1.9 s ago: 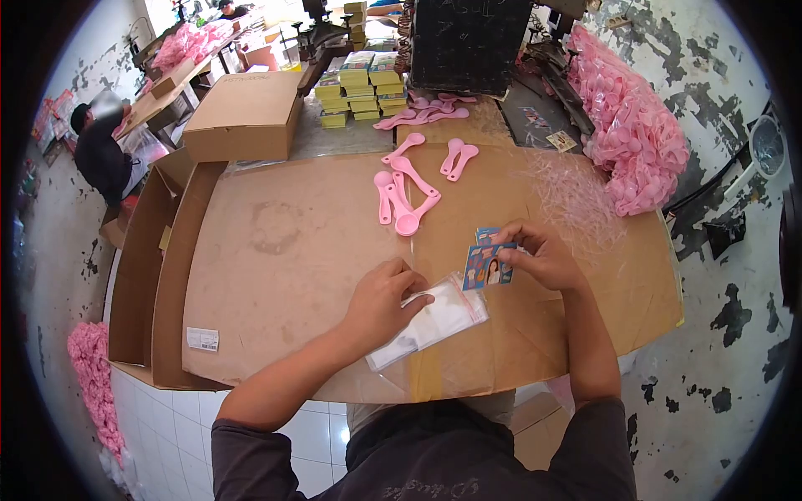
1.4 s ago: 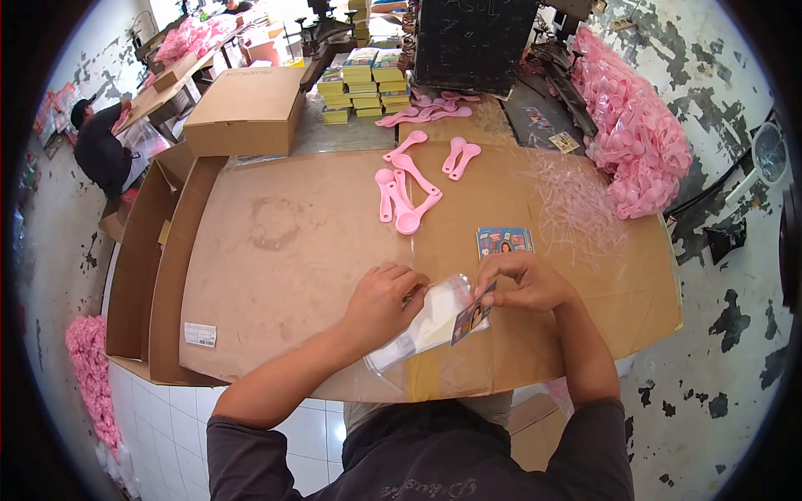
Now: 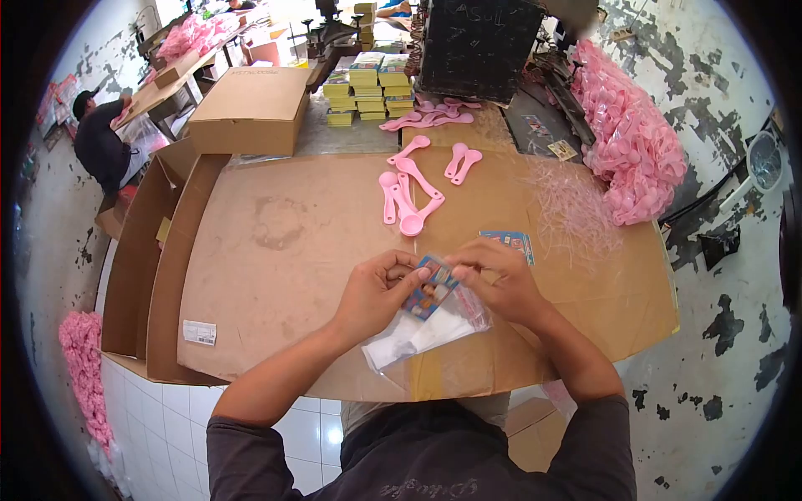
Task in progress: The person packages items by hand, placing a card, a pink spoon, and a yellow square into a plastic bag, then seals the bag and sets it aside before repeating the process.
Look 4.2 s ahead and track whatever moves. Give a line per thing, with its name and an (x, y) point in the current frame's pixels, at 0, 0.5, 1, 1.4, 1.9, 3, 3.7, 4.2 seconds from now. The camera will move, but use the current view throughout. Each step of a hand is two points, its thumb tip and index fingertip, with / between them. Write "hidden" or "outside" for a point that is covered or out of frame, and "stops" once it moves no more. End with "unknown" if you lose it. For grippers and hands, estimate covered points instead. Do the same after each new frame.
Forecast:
blue picture card with yellow back: (430, 288) (410, 298) (415, 296) (424, 305) (419, 317) (437, 324) (433, 315) (437, 304)
clear plastic bag: (420, 307) (414, 294) (419, 290) (422, 309) (418, 315) (436, 322) (434, 310) (437, 301)
pink plastic spoon: (466, 165) (465, 165) (474, 215) (460, 244) (416, 317) hidden hidden hidden
pink plastic spoon: (455, 159) (455, 159) (453, 201) stops
left hand: (425, 272)/(427, 270) (416, 272)/(419, 264) (421, 271)/(427, 258) (430, 281)/(437, 269) (424, 277)/(434, 269) (424, 289)/(427, 259) (417, 279)/(422, 247) (418, 268)/(422, 243)
right hand: (456, 277)/(452, 257) (461, 182)/(444, 168) (477, 215)/(471, 188) (468, 237)/(473, 194) (458, 256)/(447, 241) (440, 276)/(439, 257) (578, 191)/(571, 183) (456, 289)/(444, 266)

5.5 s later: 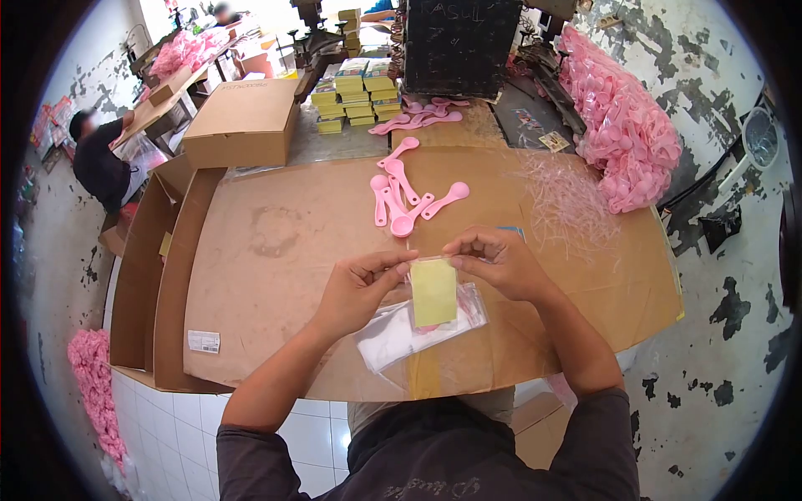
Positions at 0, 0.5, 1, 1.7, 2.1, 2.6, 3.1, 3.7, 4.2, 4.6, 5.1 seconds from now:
blue picture card with yellow back: (434, 292) (427, 281) (238, 167) (188, 218) stops
clear plastic bag: (434, 296) (427, 284) (249, 169) (189, 219) stops
pink plastic spoon: (429, 327) (344, 247) (273, 173) (184, 222) stops
pink plastic spoon: (446, 199) (446, 199) (446, 199) (446, 199) (446, 199) (446, 199) (446, 199) (439, 216) (449, 230) (428, 261) (413, 319)
blue picture card with yellow back: (511, 233) (511, 233) (511, 233) (488, 232) (456, 303) (467, 240) (435, 268) (392, 296) (404, 299) (402, 300) (388, 332)
clear plastic bag: hidden hidden (418, 323) (424, 319) (414, 318) (408, 294) (420, 305) (409, 296) (415, 302) (415, 307) (412, 320)
left hand: (403, 269)/(414, 257) (390, 258)/(402, 241) (211, 203)/(227, 175) (422, 291)/(422, 276) (414, 284)/(415, 281) (411, 269)/(409, 254) (426, 294)/(427, 264) (411, 274)/(415, 255) (419, 281)/(426, 266) (417, 277)/(427, 265) (417, 294)/(433, 278)
right hand: (454, 263)/(446, 253) (443, 285)/(428, 268) (500, 220)/(499, 198) (501, 230)/(503, 226) (467, 302)/(461, 294) (478, 239)/(475, 225) (452, 255)/(456, 241) (444, 222)/(433, 209) (462, 204)/(457, 177) (446, 240)/(439, 214) (432, 289)/(421, 285)

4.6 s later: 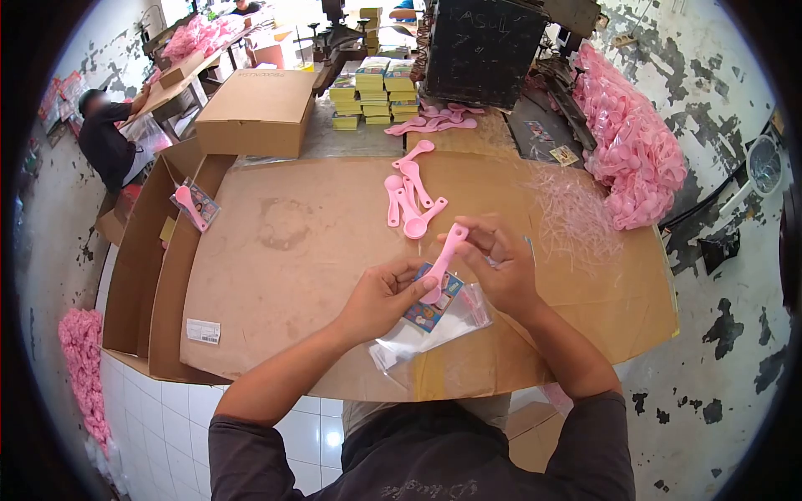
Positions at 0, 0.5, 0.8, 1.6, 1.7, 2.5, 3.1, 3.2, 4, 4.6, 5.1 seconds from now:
pink plastic spoon: (442, 264) (425, 321) (427, 324) (432, 331) (433, 332) (419, 346) (429, 336) (430, 334) (442, 322) (445, 324) hidden
blue picture card with yellow back: (431, 301) (431, 324) (439, 289) (439, 312) (447, 310) (432, 316) (427, 301) (431, 302) (443, 289) (444, 290) (439, 266)
clear plastic bag: (426, 309) (425, 322) (434, 293) (435, 312) (439, 312) (429, 314) (427, 299) (430, 301) (442, 293) (443, 295) (438, 271)
left hand: (433, 279)/(441, 269) (433, 297)/(448, 281) (424, 292)/(439, 259) (426, 278)/(442, 274) (429, 282)/(445, 270) (425, 283)/(433, 254) (408, 258)/(417, 238) (412, 258)/(419, 237) (415, 267)/(423, 258) (421, 271)/(427, 259) (423, 276)/(428, 260)
right hand: (464, 245)/(459, 219) (451, 292)/(440, 288) (463, 269)/(463, 258) (447, 270)/(442, 258) (449, 263)/(444, 251) (465, 237)/(470, 223) (576, 215)/(574, 187) (500, 266)/(495, 235) (465, 261)/(457, 256) (464, 267)/(457, 257) (463, 271)/(450, 247)

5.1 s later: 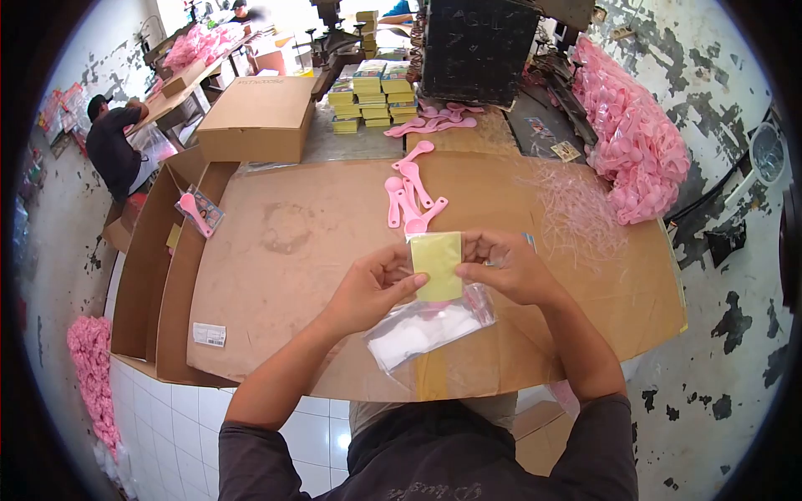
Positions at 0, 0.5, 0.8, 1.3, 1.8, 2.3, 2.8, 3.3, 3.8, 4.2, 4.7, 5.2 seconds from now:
blue picture card with yellow back: (529, 240) (529, 240) (529, 240) (529, 240) (520, 245) (470, 301) (491, 310) (479, 261) (472, 254) (467, 256) (461, 276) (407, 278)
clear plastic bag: hidden (428, 320) (428, 320) (428, 320) (435, 323) (422, 309) (431, 314) (422, 274) (426, 312) (426, 314) (425, 308) (415, 297)
left hand: (422, 276)/(426, 259) (182, 185)/(173, 188) (178, 202)/(170, 199) (191, 198)/(177, 215) (435, 297)/(424, 286) (420, 274)/(419, 267) (429, 280)/(432, 271) (416, 264)/(423, 264) (434, 286)/(438, 282) (431, 284)/(434, 282) (433, 290)/(432, 285) (416, 264)/(419, 261)
right hand: (461, 270)/(448, 246) (498, 256)/(491, 238) (496, 263)/(488, 247) (526, 241)/(524, 223) (527, 237)/(528, 224) (478, 297)/(472, 289) (501, 303)/(495, 297) (490, 256)/(485, 249) (494, 250)/(491, 241) (494, 252)/(492, 242) (484, 272)/(481, 262) (442, 258)/(441, 252)

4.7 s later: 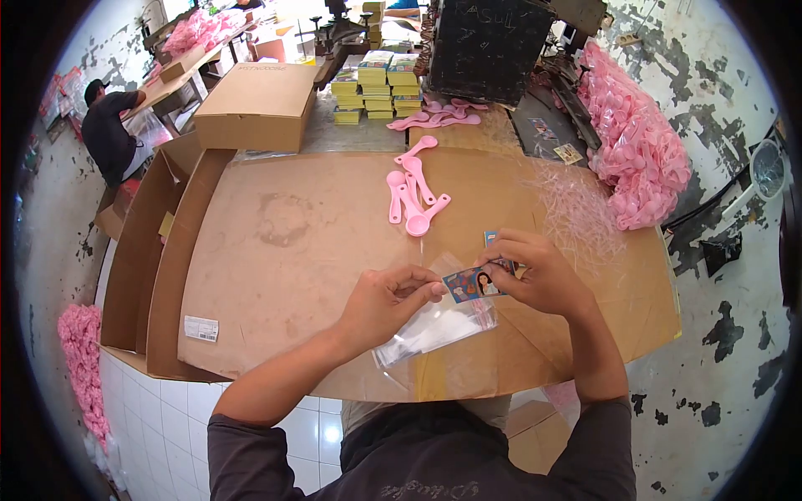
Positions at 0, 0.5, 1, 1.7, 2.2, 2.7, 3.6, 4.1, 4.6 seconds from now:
blue picture card with yellow back: (477, 281) (423, 281) (412, 289) (421, 309) (433, 319) (445, 292) (427, 332) (424, 309) (433, 304)
clear plastic bag: (427, 308) (418, 296) (414, 291) (420, 311) (428, 318) (439, 296) (427, 331) (426, 302) (432, 301)
pink plastic spoon: (420, 178) (420, 178) (429, 174) (466, 262) (428, 312) hidden hidden (434, 282) (444, 274)
left hand: (437, 290)/(436, 285) (421, 263)/(423, 260) (420, 264)/(418, 255) (431, 277)/(437, 270) (438, 286)/(448, 280) (431, 296)/(439, 255) (435, 295)/(433, 257) (427, 271)/(431, 259) (421, 264)/(433, 260)
right hand: (490, 273)/(487, 264) (449, 258)/(446, 251) (441, 189)/(434, 172) (495, 255)/(480, 249) (455, 270)/(423, 246) (466, 271)/(459, 259) (439, 259)/(435, 248) (604, 207)/(600, 197) (453, 283)/(447, 262)

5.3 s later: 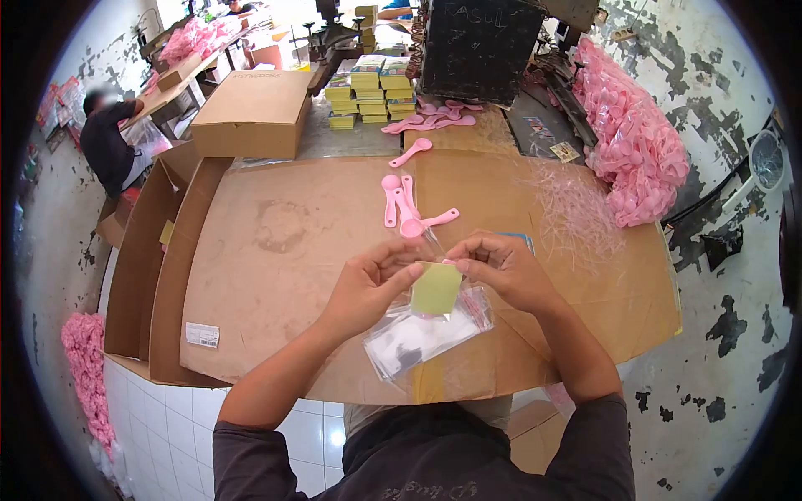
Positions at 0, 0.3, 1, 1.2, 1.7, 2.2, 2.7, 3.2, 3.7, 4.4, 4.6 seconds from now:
blue picture card with yellow back: (436, 288) (447, 298) (442, 296) (442, 294) (438, 293) (377, 218) hidden hidden hidden hidden hidden
clear plastic bag: (435, 288) (446, 301) (442, 299) (441, 298) (437, 296) (378, 222) hidden hidden hidden hidden hidden
pink plastic spoon: (442, 315) (444, 331) hidden hidden hidden (391, 263) hidden hidden hidden hidden hidden
blue picture card with yellow back: (518, 240) (518, 240) (518, 240) (518, 240) (518, 240) (518, 240) (506, 248) (488, 261) (477, 253) (433, 276) (412, 300)
clear plastic bag: hidden hidden hidden hidden hidden (426, 329) (426, 329) (427, 321) (425, 315) (421, 307) (409, 309)
left hand: (413, 257)/(424, 246) (419, 271)/(424, 263) (411, 278)/(424, 264) (414, 280)/(423, 266) (415, 272)/(418, 256) (356, 227)/(361, 218) (403, 270)/(395, 242) (422, 298)/(415, 283) (429, 284)/(414, 241) (426, 284)/(421, 248) (420, 279)/(415, 247)
right hand: (458, 265)/(448, 260) (463, 264)/(454, 260) (463, 265)/(454, 262) (464, 267)/(455, 264) (458, 270)/(447, 253) (475, 248)/(465, 226) (517, 249)/(517, 232) (500, 255)/(497, 246) (487, 248)/(483, 234) (451, 269)/(442, 237) (438, 273)/(420, 259)

